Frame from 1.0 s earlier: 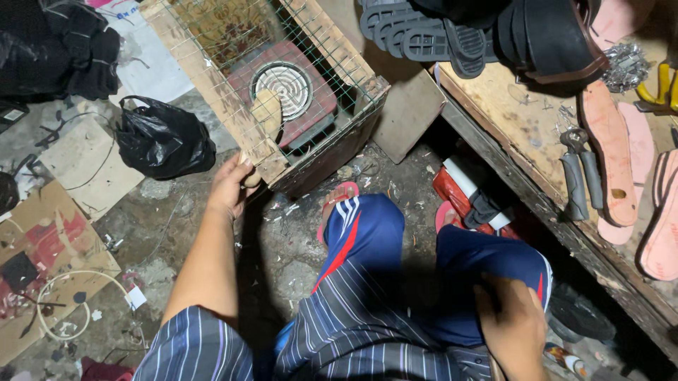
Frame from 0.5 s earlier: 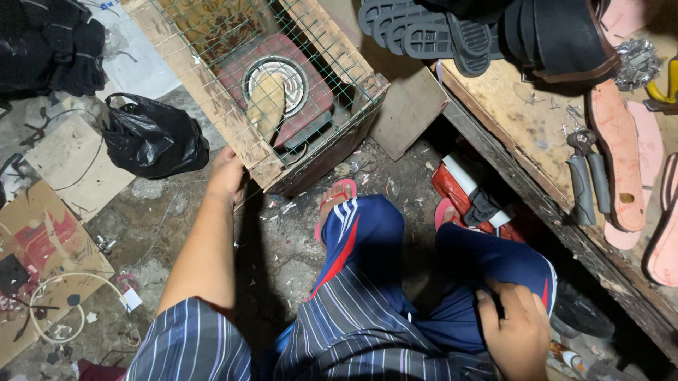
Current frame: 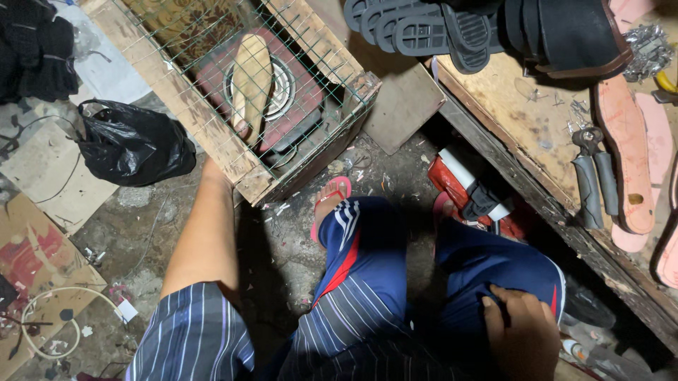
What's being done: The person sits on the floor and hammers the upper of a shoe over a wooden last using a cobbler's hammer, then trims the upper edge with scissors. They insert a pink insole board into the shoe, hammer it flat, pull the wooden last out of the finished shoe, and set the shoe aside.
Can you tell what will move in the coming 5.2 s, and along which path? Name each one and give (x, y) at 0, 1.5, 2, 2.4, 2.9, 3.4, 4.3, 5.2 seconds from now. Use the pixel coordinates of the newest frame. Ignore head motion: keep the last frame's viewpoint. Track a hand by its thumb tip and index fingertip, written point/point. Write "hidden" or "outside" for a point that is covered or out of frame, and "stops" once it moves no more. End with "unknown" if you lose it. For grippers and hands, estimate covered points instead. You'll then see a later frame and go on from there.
wooden shoe last: (250, 87) (434, 282) (446, 286) (439, 283) (446, 282) (443, 283) (443, 283) (439, 264)
black leather shoe upper: (583, 40) (583, 40) (583, 40) outside (630, 40) (564, 93) (557, 201) (203, 140)
stack of black leather uppers: (538, 34) (538, 34) (538, 34) outside (585, 28) (617, 39) stops
left hand: (251, 109)/(243, 94) (370, 288)/(394, 248) (397, 279)/(401, 249) (395, 278)/(392, 249) (402, 263)/(402, 234) (497, 116)/(511, 113) (501, 330)/(485, 244) (188, 152)/(201, 158)
right hand: (485, 299)/(494, 289) (530, 272)/(527, 257) (563, 137)/(585, 111) (546, 75)/(576, 51) (615, 113)/(646, 102) (543, 182)/(573, 166) (472, 321)/(497, 288) (463, 324)/(492, 295)

